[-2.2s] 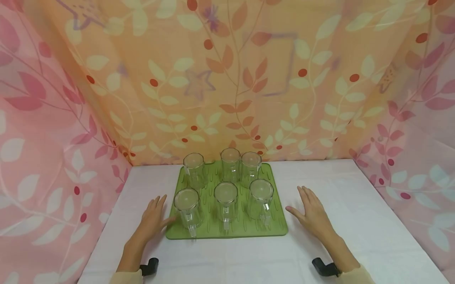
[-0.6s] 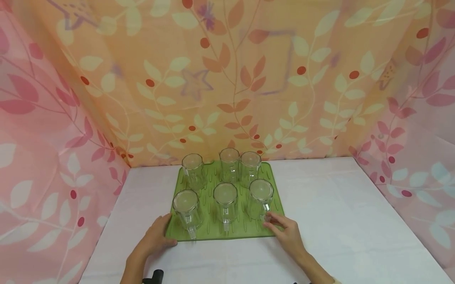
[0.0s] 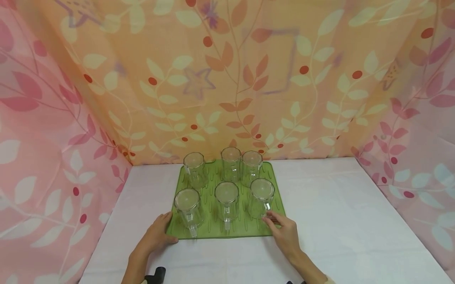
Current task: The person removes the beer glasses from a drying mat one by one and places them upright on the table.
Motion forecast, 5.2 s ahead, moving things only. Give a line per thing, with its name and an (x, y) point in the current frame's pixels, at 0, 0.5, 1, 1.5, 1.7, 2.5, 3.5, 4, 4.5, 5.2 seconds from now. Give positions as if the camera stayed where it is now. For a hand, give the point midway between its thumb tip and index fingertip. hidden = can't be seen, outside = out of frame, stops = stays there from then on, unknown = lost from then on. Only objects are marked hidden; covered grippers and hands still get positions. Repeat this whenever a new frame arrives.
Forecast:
clear glass beer mug: (262, 199) (262, 199) (263, 195) (264, 187) (265, 182) (260, 174) (252, 173) (249, 171) (245, 171) (243, 172)
right hand: (264, 218) (270, 215) (276, 211) (280, 201) (281, 197) (274, 187) (262, 186) (260, 184) (255, 183) (252, 186)

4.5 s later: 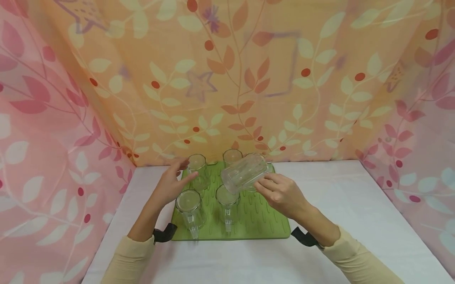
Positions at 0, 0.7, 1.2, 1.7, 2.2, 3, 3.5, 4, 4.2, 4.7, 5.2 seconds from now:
clear glass beer mug: (245, 173) (244, 173) (241, 174) (242, 175) (242, 174) (241, 171) (239, 172) (237, 174) stops
left hand: (192, 165) (230, 165) (235, 172) (235, 171) (234, 172) (232, 171) (230, 173) (230, 177) (231, 178) (232, 183) (233, 185)
right hand: (255, 185) (252, 188) (250, 189) (249, 189) (247, 191) (258, 181) (266, 176) (266, 178) (265, 181) (262, 184) (261, 184)

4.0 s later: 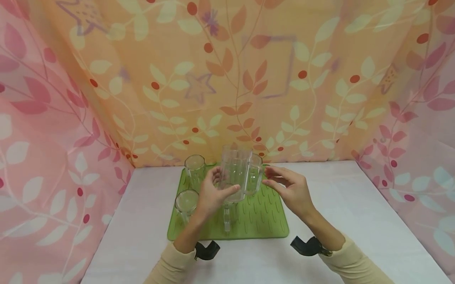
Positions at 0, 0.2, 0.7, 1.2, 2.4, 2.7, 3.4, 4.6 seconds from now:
clear glass beer mug: (236, 174) (236, 173) (235, 175) (236, 175) (239, 174) (241, 172) (261, 155) (287, 145)
left hand: (229, 176) (230, 178) (231, 182) (232, 184) (234, 182) (232, 182) (212, 195) (164, 217)
right hand: (265, 178) (263, 180) (260, 183) (259, 184) (263, 178) (267, 174) (286, 159) (305, 152)

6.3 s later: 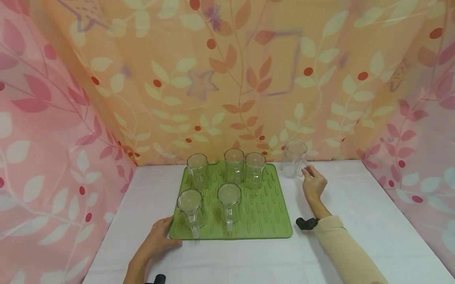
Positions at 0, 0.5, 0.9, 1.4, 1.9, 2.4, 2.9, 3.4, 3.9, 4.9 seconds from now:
right hand: (305, 168) (306, 171) (305, 171) (294, 183) (270, 200) (250, 213) (234, 224) (226, 229) (225, 229) (238, 222)

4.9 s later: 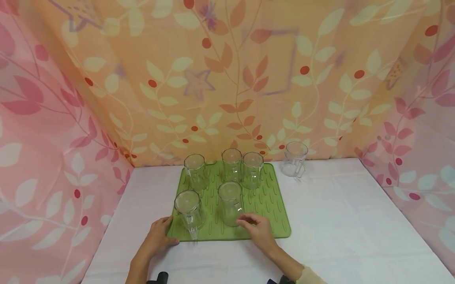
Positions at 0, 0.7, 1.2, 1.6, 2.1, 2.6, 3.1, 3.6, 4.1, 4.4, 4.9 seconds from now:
clear glass beer mug: (231, 204) (231, 205) (232, 204) (234, 204) (237, 204) (239, 204) (240, 205) (242, 196) (243, 182) (242, 179) (245, 178)
right hand: (236, 223) (240, 223) (242, 222) (244, 221) (251, 217) (255, 214) (257, 213) (259, 204) (261, 190) (262, 186) (264, 186)

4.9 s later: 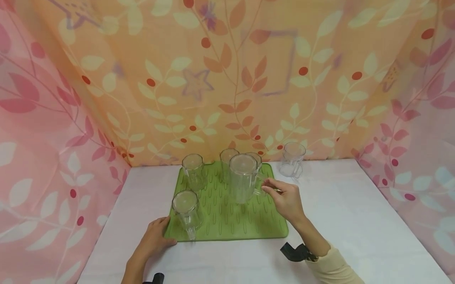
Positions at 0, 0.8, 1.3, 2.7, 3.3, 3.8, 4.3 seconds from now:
clear glass beer mug: (243, 178) (245, 179) (246, 175) (247, 170) (245, 170) (242, 171) (237, 173)
left hand: (171, 230) (170, 231) (170, 232) (168, 233) (150, 204) (164, 177) (199, 168)

